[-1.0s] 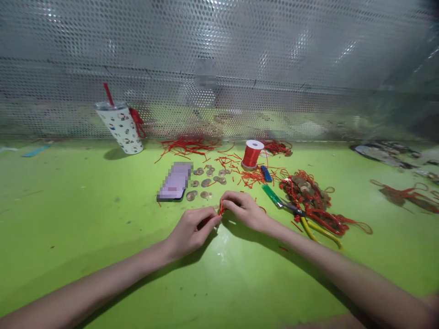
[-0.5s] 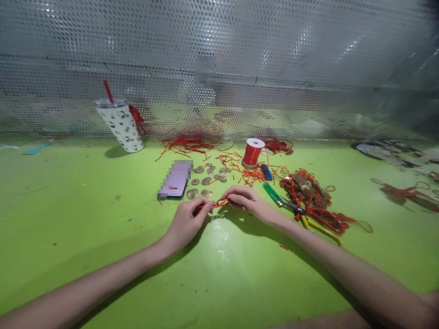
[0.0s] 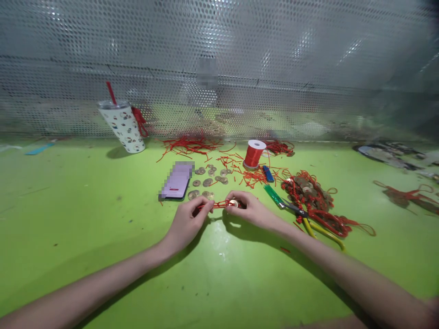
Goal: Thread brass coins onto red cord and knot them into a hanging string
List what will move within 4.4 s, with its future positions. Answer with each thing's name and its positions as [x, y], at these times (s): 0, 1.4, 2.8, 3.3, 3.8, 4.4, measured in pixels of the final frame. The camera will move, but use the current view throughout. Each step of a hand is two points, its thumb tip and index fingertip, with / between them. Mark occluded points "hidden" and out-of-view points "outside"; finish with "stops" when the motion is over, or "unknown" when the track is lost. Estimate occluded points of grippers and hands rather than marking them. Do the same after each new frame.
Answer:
red cord string of brass coins: [225, 205] [225, 207] [231, 214] [232, 211] [227, 209] [229, 209]
left hand: [214, 203]/[211, 214] [219, 208]/[219, 213] [222, 224]/[229, 228] [223, 222]/[227, 227] [225, 228]/[230, 233] [222, 222]/[232, 218]
right hand: [223, 209]/[226, 209] [219, 208]/[224, 215] [221, 209]/[227, 216] [223, 198]/[228, 213] stops

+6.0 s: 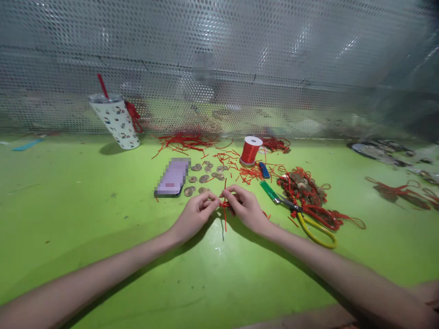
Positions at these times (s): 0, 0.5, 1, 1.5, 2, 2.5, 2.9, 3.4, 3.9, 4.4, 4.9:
left hand: [224, 200]/[219, 208] [231, 208]/[227, 212] [232, 217]/[226, 224] [224, 201]/[224, 208] [225, 202]/[223, 210] [225, 204]/[222, 210] [225, 203]/[222, 207] [226, 204]/[223, 208] [226, 206]/[224, 210] [228, 211]/[225, 215] [228, 208]/[225, 210]
right hand: [222, 193]/[223, 201] [223, 192]/[225, 199] [223, 192]/[224, 199] [224, 193]/[224, 198] [223, 200]/[226, 209] [222, 201]/[225, 209] [224, 199]/[225, 206] [225, 197]/[227, 210] [221, 200]/[223, 206] [223, 197]/[223, 202] [223, 195]/[224, 201]

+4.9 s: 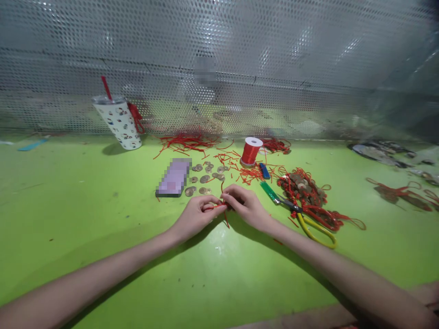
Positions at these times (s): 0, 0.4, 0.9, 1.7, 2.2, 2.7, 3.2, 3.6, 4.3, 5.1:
left hand: [228, 208]/[225, 210] [227, 208]/[228, 211] [213, 214]/[226, 214] [223, 201]/[223, 208] [223, 198]/[220, 206] [223, 199]/[218, 209] [223, 201]/[220, 209] [224, 200]/[221, 206] [229, 211]/[227, 214] [229, 214]/[221, 216]
right hand: [223, 195]/[224, 201] [225, 190]/[226, 202] [224, 202]/[221, 200] [227, 199]/[224, 191] [227, 194]/[227, 190] [224, 208]/[222, 200] [225, 206]/[222, 200] [225, 204]/[223, 198] [223, 201]/[224, 204] [225, 197]/[225, 203]

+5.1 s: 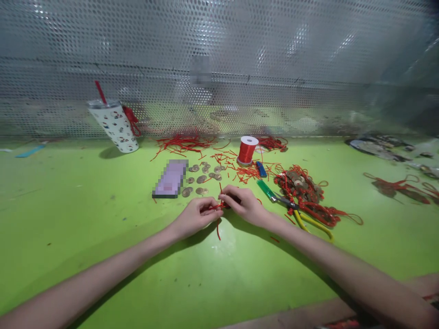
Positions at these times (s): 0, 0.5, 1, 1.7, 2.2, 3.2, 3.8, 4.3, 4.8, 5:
red cord string of brass coins: [221, 207] [225, 201] [220, 195] [222, 202] [219, 199] stops
left hand: [225, 214]/[218, 216] [220, 204]/[216, 208] [215, 198]/[211, 201] [214, 226]/[221, 229] [221, 227]/[225, 226] [216, 227]/[221, 224] [220, 227]/[229, 221] [219, 219]/[226, 217] unknown
right hand: [221, 197]/[221, 202] [228, 185]/[224, 197] [227, 195]/[228, 196] [221, 193]/[222, 194] [215, 188]/[215, 186] [256, 213]/[258, 213] [231, 198]/[219, 192] [229, 200]/[217, 193] stops

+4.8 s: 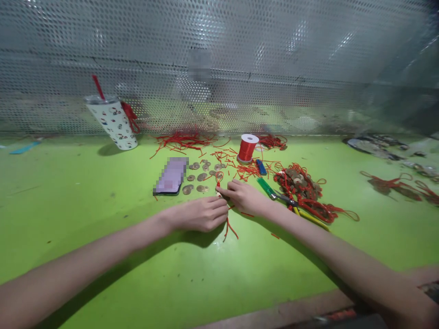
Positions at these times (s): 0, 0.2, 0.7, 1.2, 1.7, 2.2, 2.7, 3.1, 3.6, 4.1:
right hand: [229, 198]/[216, 190] [228, 198]/[216, 190] [228, 197]/[216, 192] [228, 196]/[216, 190] [227, 197]/[217, 192] [229, 198]/[217, 191] [230, 198]/[217, 191] [232, 193]/[220, 185] [227, 201]/[226, 197] [228, 198]/[227, 198]

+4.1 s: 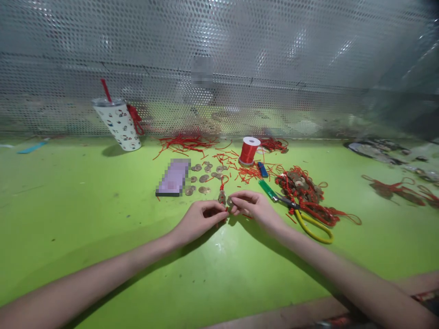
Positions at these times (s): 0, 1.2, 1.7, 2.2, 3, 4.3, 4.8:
brass coin: [230, 205] [226, 211] [224, 212] [224, 213] [223, 207] stops
left hand: [230, 214]/[230, 218] [229, 217]/[231, 218] [227, 215]/[230, 216] [230, 218]/[228, 212] [223, 218]/[227, 215] stops
right hand: [230, 199]/[229, 200] [226, 203]/[229, 209] [225, 210]/[225, 210] [225, 211]/[225, 212] [229, 209]/[228, 211] [232, 205]/[230, 207] [229, 221]/[226, 216]

